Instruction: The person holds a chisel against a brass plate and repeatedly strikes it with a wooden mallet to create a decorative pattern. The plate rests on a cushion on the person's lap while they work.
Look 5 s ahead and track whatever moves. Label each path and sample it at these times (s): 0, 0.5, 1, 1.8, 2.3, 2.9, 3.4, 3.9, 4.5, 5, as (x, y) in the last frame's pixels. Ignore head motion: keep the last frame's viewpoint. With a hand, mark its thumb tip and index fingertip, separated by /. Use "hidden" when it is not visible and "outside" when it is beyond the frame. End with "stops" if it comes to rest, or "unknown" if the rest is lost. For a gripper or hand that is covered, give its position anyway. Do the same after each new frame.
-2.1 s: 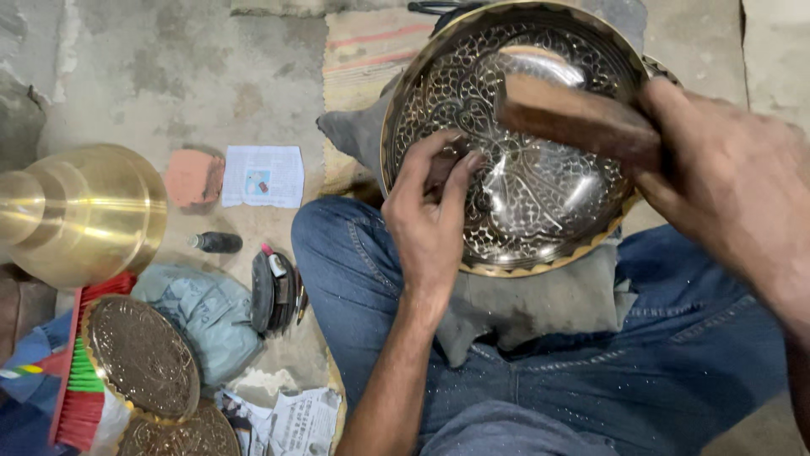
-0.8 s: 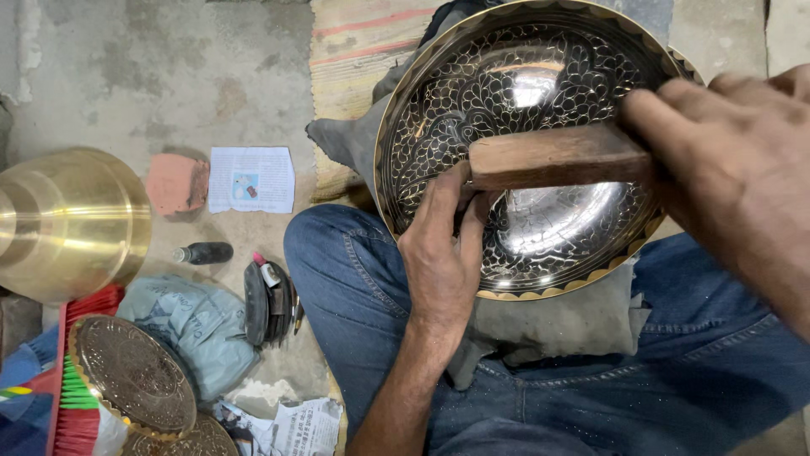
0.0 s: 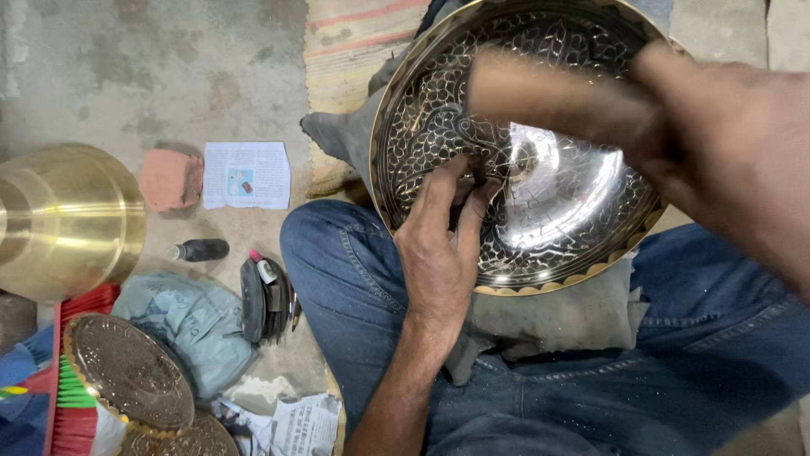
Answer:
wooden block mallet: (570, 101) (577, 85) (567, 107) (563, 123) (563, 129) (584, 76) (575, 141) (595, 99) (581, 148) (586, 113)
right hand: (643, 154)/(648, 103) (635, 152)/(644, 98) (631, 140)/(645, 101) (630, 153)/(642, 122) (639, 145)/(654, 109) (638, 139)/(657, 81) (634, 147)/(640, 100) (649, 148)/(661, 97) (661, 174)/(658, 119) (648, 160)/(646, 112)

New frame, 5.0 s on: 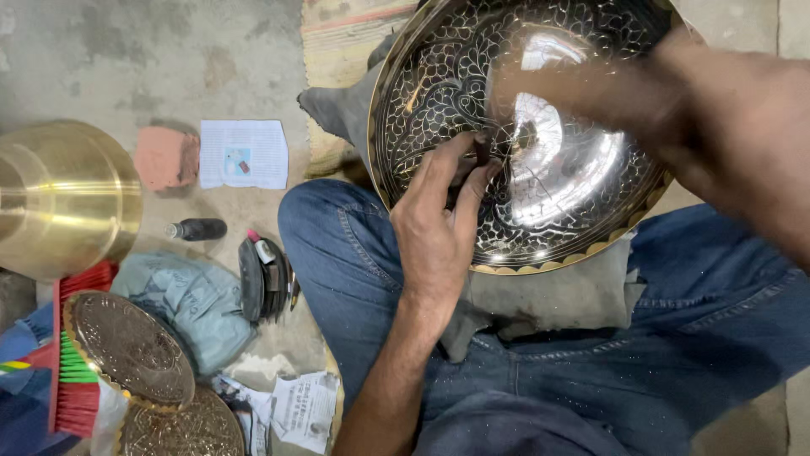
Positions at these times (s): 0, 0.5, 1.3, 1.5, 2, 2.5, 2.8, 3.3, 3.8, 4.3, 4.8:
wooden block mallet: (590, 91) (610, 65) (584, 124) (588, 129) (589, 97) (596, 85) (586, 132) (581, 121) (592, 101) (603, 120) (598, 131)
left hand: (481, 169)/(468, 133) (484, 172)/(473, 139) (479, 174)/(471, 136) (482, 174)/(472, 138) (481, 175)/(471, 140) (478, 175)/(471, 139) (484, 176)/(471, 143) (478, 178)/(472, 144) (480, 178)/(470, 145) (490, 181)/(476, 143) (486, 183)/(475, 151)
right hand: (651, 140)/(651, 91) (653, 130)/(671, 67) (658, 153)/(662, 108) (659, 153)/(660, 106) (651, 150)/(649, 99) (645, 143)/(655, 95) (665, 157)/(655, 103) (656, 156)/(664, 117) (650, 153)/(659, 104) (661, 153)/(673, 118) (653, 157)/(653, 105)

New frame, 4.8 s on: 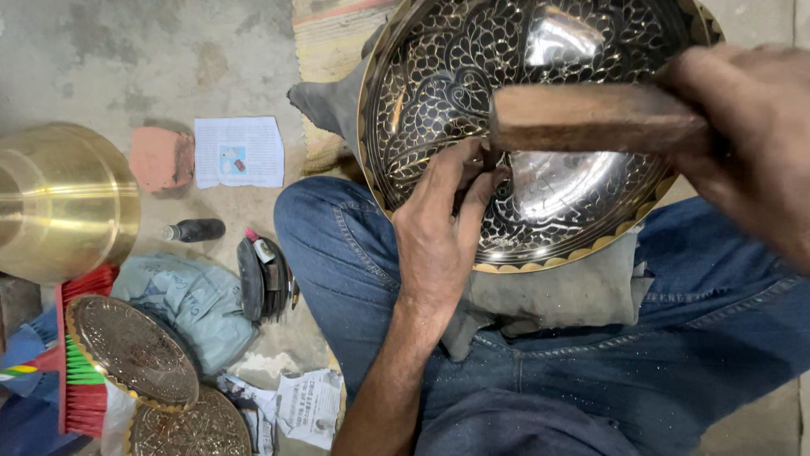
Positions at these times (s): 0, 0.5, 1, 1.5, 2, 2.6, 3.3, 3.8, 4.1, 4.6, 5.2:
wooden block mallet: (602, 119) (596, 124) (594, 129) (593, 134) (594, 132) (587, 131) (592, 126) (596, 120) (616, 85) (620, 80) (596, 135)
right hand: (661, 145)/(661, 90) (672, 150)/(669, 103) (682, 150)/(675, 102) (668, 157)/(670, 124) (658, 158)/(662, 104) (661, 162)/(662, 118) (652, 155)/(661, 110) (666, 161)/(668, 115) (660, 147)/(670, 89) (659, 145)/(670, 87) (670, 163)/(668, 132)

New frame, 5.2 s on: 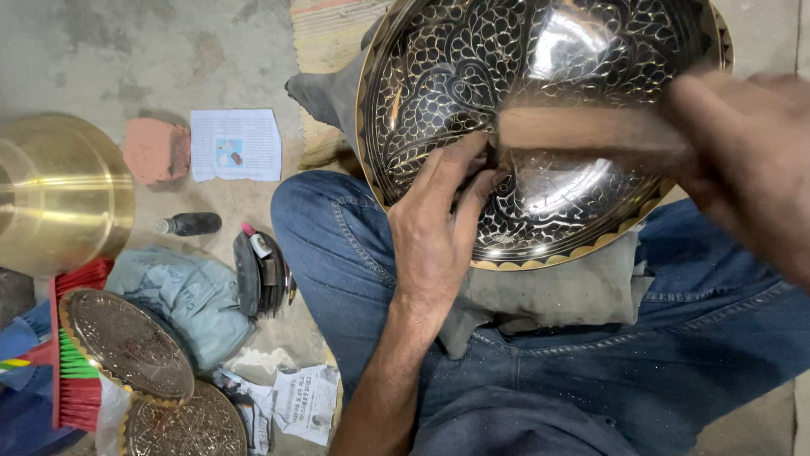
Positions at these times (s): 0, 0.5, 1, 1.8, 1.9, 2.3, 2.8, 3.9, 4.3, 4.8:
wooden block mallet: (597, 132) (602, 142) (633, 122) (613, 158) (604, 181) (788, 145) (776, 124) (598, 151) (589, 159) (619, 132)
small metal chisel: (483, 158) (485, 159) (491, 155) (491, 161) (489, 167) (266, 191) (318, 170) (487, 160) (481, 187) (496, 166)
left hand: (491, 173)/(480, 133) (493, 173)/(483, 130) (496, 174)/(486, 132) (490, 179)/(489, 134) (490, 183)/(491, 140) (282, 185)/(247, 179) (335, 167)/(314, 162) (496, 178)/(486, 139) (491, 185)/(486, 137) (504, 178)/(497, 135)
right hand: (672, 161)/(671, 130) (684, 167)/(691, 125) (668, 192)/(680, 148) (674, 218)/(692, 181) (673, 217)/(690, 180) (754, 123)/(755, 134) (734, 130)/(722, 140) (672, 177)/(662, 106) (656, 188)/(645, 128) (656, 152)/(670, 94)

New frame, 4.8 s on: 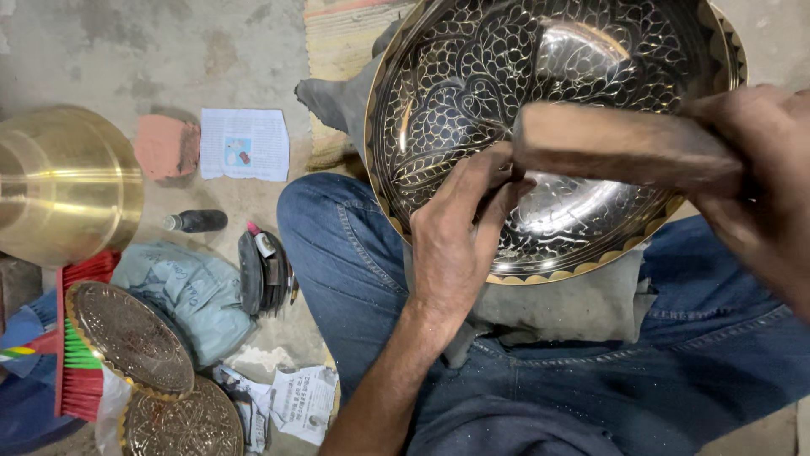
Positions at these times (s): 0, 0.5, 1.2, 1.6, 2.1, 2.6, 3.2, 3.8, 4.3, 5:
wooden block mallet: (628, 147) (651, 125) (654, 133) (636, 162) (652, 146) (662, 117) (607, 162) (662, 114) (613, 151) (655, 122)
small metal chisel: (502, 176) (521, 172) (520, 168) (512, 177) (521, 170) (521, 171) (504, 189) (525, 170) (517, 172) (520, 165)
right hand: (664, 169)/(680, 110) (704, 172)/(709, 133) (699, 174)/(710, 137) (715, 195)/(712, 148) (706, 193)/(701, 142) (681, 185)/(705, 122) (681, 201)/(689, 152) (672, 198)/(690, 147) (669, 198)/(692, 171) (658, 195)/(682, 146)

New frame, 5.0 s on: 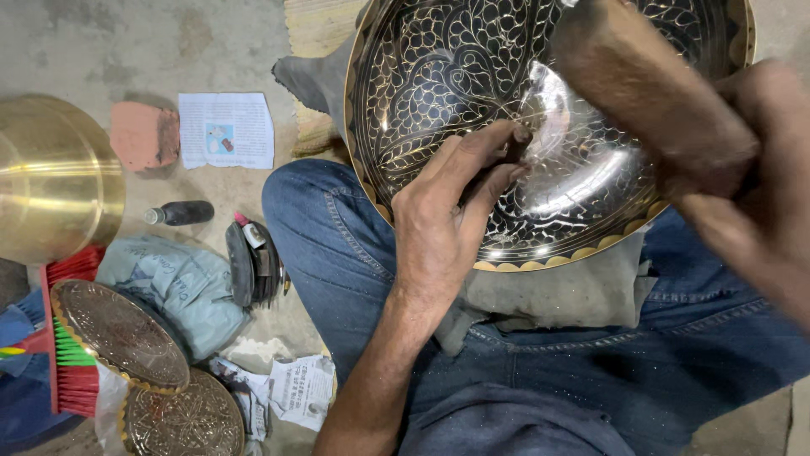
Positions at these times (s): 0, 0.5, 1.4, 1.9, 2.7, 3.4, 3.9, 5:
wooden block mallet: (658, 94) (606, 140) (607, 139) (630, 114) (608, 143) (604, 150) (613, 138) (678, 26)
small metal chisel: (515, 144) (501, 159) (500, 159) (512, 146) (494, 161) (488, 166) (481, 147) (545, 101)
left hand: (506, 171)/(505, 122) (510, 172)/(504, 125) (508, 170)/(507, 121) (505, 171)/(501, 123) (504, 170)/(502, 123) (502, 170)/(503, 124) (489, 159)/(484, 120) (543, 131)/(550, 80)
right hand: (659, 172)/(686, 119) (684, 182)/(693, 137) (685, 180)/(702, 154) (684, 178)/(707, 121) (686, 184)/(687, 142) (673, 188)/(679, 138) (660, 185)/(686, 135) (641, 113)/(698, 29)

